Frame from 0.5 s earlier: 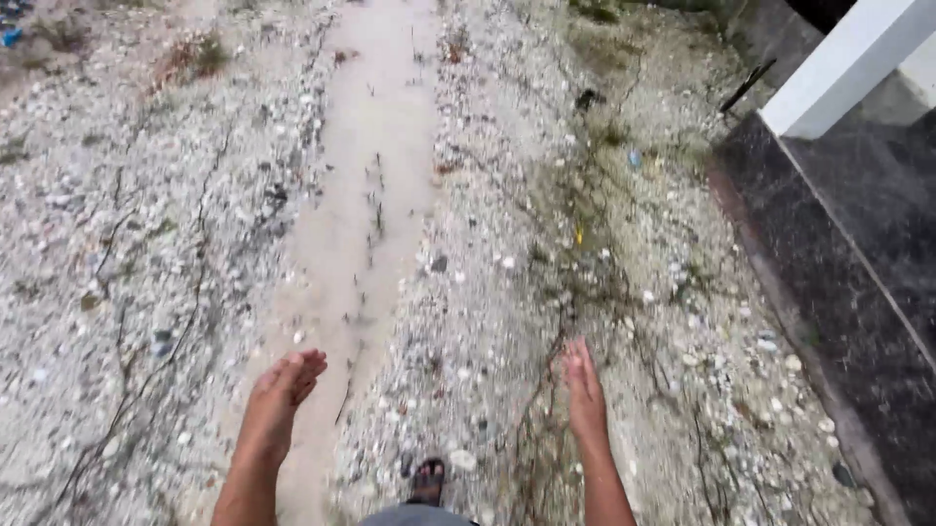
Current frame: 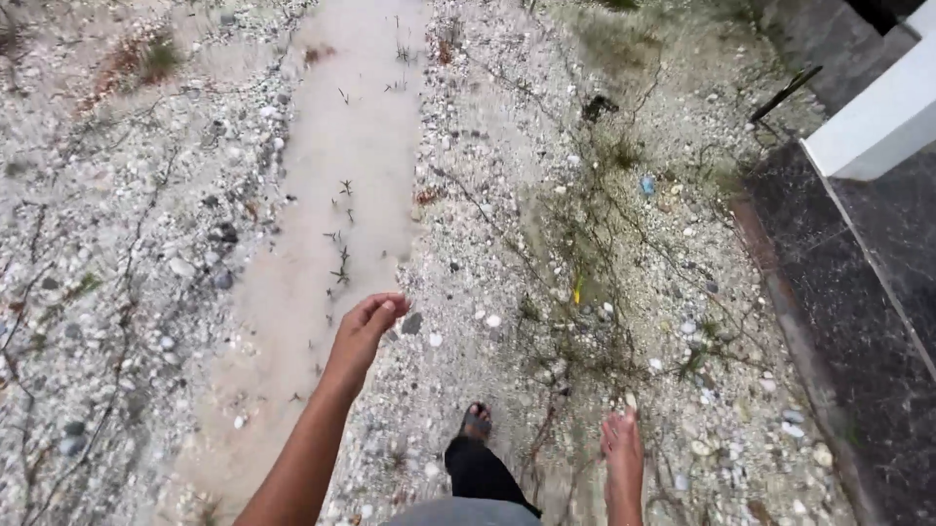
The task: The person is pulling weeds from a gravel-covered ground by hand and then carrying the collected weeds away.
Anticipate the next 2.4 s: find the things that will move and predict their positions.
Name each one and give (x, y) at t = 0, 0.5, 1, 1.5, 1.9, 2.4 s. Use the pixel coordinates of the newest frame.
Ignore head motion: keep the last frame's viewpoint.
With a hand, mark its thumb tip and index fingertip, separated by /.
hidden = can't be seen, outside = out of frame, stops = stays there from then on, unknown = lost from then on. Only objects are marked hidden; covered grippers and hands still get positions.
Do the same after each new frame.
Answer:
left hand: (392, 302)/(405, 300) (376, 178)/(383, 180) (433, 15)/(439, 31) outside outside (402, 36)/(392, 47)
right hand: (630, 413)/(629, 408) (542, 133)/(537, 134) (548, 48)/(545, 47) outside outside (431, 29)/(429, 30)

